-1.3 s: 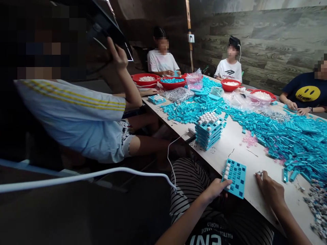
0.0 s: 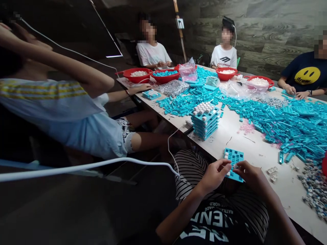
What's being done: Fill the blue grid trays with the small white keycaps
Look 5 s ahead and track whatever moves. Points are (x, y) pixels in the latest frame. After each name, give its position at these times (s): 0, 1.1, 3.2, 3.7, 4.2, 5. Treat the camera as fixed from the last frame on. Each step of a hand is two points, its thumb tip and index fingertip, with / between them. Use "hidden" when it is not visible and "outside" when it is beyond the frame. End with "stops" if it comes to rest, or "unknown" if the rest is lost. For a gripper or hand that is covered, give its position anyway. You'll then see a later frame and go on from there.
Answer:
left hand: (231, 165)/(232, 164) (235, 167)/(235, 163) (231, 169)/(233, 171) (231, 170)/(233, 171) (233, 169)/(234, 172) (231, 169)/(232, 177)

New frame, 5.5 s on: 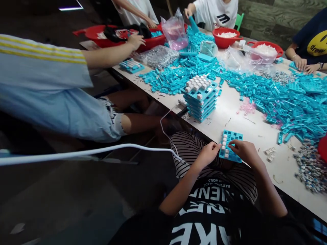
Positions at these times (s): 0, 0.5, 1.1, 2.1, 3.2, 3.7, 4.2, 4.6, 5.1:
left hand: (221, 144)/(218, 151) (225, 143)/(225, 154) (225, 143)/(224, 154) (225, 143)/(227, 152) (228, 146)/(230, 152) (231, 148)/(232, 150) (229, 146)/(229, 150) (229, 146)/(228, 152) (230, 147)/(228, 152)
right hand: (231, 146)/(230, 145) (228, 147)/(228, 147) (228, 147)/(229, 149) (236, 143)/(235, 142) (229, 149)/(228, 150) (229, 149)/(229, 152) (230, 147)/(230, 149) stops

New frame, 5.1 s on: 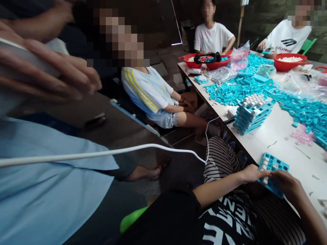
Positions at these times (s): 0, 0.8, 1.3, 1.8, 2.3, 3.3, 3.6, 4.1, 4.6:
blue grid tray partly filled with white keycaps: (273, 175) (272, 175) (271, 176) (271, 176) (271, 177) (271, 183) stops
left hand: (271, 173)/(265, 178) (270, 173)/(269, 179) (269, 174)/(267, 180) (267, 175)/(267, 180) (270, 178)/(269, 182) (265, 174)/(266, 183) (265, 174)/(266, 184) (265, 174)/(266, 185) (266, 173)/(270, 183)
right hand: (271, 177)/(270, 176) (270, 176)/(268, 177) (267, 176)/(268, 178) (272, 177)/(269, 176) (293, 190)/(288, 184) (271, 179)/(266, 178) (271, 180)/(269, 183) (271, 179)/(270, 184) (277, 177)/(273, 173)

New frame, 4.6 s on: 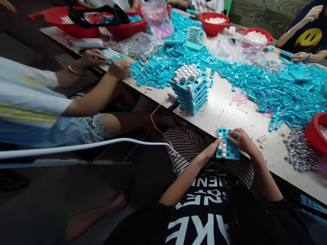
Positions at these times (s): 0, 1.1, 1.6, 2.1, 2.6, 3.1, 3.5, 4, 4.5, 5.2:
right hand: (229, 137)/(226, 136) (230, 136)/(226, 130) (227, 141)/(226, 140) (225, 142)/(224, 143) (226, 142)/(226, 143) (226, 142)/(228, 143) (226, 142)/(228, 143) (227, 142)/(227, 142) (226, 142)/(225, 142) (246, 148)/(243, 143)

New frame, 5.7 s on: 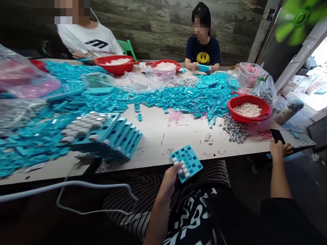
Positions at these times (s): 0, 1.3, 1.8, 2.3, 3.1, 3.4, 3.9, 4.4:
left hand: (182, 163)/(184, 164) (177, 160)/(184, 159) (177, 158)/(186, 160) unknown
right hand: (273, 138)/(278, 138) (183, 160)/(182, 160) stops

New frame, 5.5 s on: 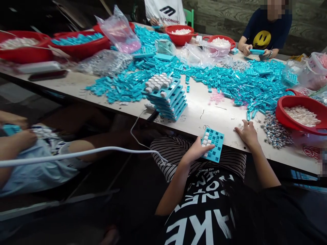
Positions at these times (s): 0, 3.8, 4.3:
blue grid tray partly filled with white keycaps: (212, 144) (207, 128) (207, 128)
left hand: (214, 146)/(208, 139) (204, 118)/(206, 118) (207, 121)/(210, 128)
right hand: (236, 128)/(243, 121) (214, 106)/(215, 117) (206, 121)/(207, 125)

